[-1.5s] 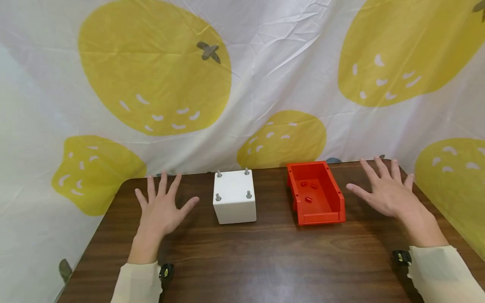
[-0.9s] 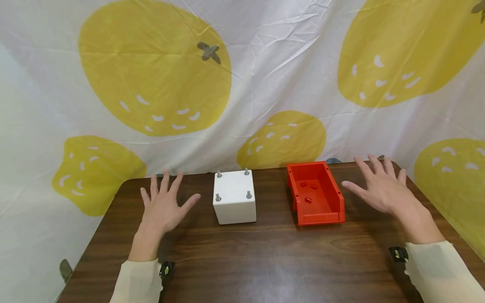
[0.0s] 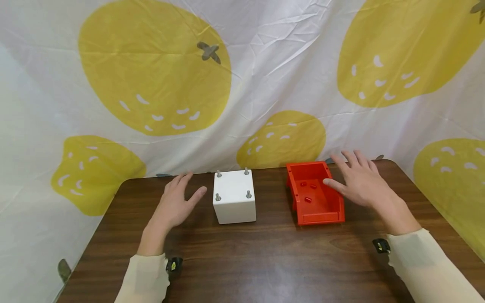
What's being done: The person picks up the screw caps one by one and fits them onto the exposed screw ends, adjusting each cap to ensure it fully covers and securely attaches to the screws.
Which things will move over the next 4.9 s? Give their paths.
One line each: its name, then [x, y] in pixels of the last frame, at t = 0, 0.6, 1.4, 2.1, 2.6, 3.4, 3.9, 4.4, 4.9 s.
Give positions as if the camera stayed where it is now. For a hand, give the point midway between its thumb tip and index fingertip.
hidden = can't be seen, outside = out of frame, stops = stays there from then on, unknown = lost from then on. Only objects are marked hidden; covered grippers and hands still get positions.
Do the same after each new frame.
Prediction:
left hand: [203, 179] [209, 178] [216, 178] [218, 180] stops
right hand: [325, 167] [314, 172] [301, 177] [296, 180] stops

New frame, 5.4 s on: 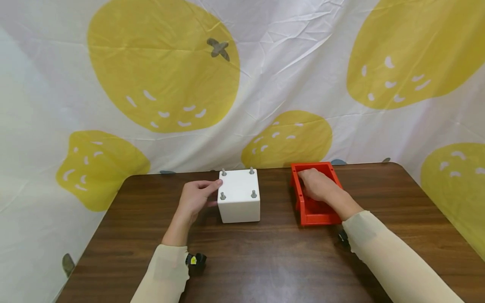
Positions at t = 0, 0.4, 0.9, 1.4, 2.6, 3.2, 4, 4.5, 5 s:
small red screw cap: hidden hidden hidden hidden [304, 173] [299, 169] [288, 166] [279, 165] [271, 165]
right hand: [300, 183] [301, 183] [302, 184] [302, 184] [302, 174] [299, 172] [287, 167] [279, 167] [271, 167]

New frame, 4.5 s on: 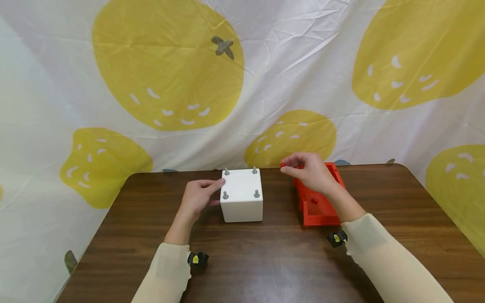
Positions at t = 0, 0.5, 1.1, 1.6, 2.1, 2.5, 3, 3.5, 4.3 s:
small red screw cap: [283, 165] [274, 165] [264, 165] [258, 164] [255, 164] stops
right hand: [282, 167] [274, 167] [265, 166] [260, 167] [257, 166] stops

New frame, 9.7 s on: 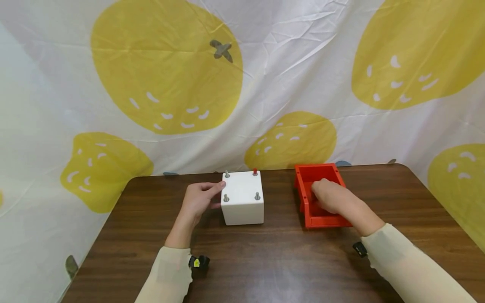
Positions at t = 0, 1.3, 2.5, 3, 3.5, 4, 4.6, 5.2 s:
small red screw cap: hidden [308, 180] [286, 176] [277, 179] [266, 184] [260, 188] [258, 190] [258, 193]
right hand: [315, 198] [306, 182] [287, 176] [277, 180] [267, 184] [261, 188] [260, 191] [259, 193]

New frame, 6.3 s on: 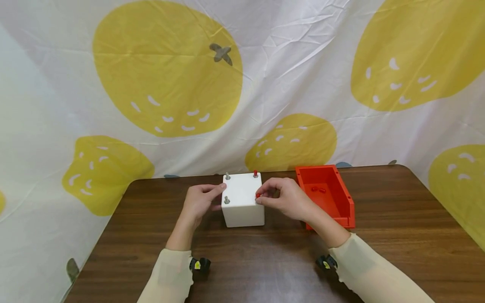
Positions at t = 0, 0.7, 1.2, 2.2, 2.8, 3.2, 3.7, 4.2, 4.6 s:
right hand: [260, 196] [259, 196] [264, 194] [293, 180] [304, 179] [308, 181] [310, 184] stops

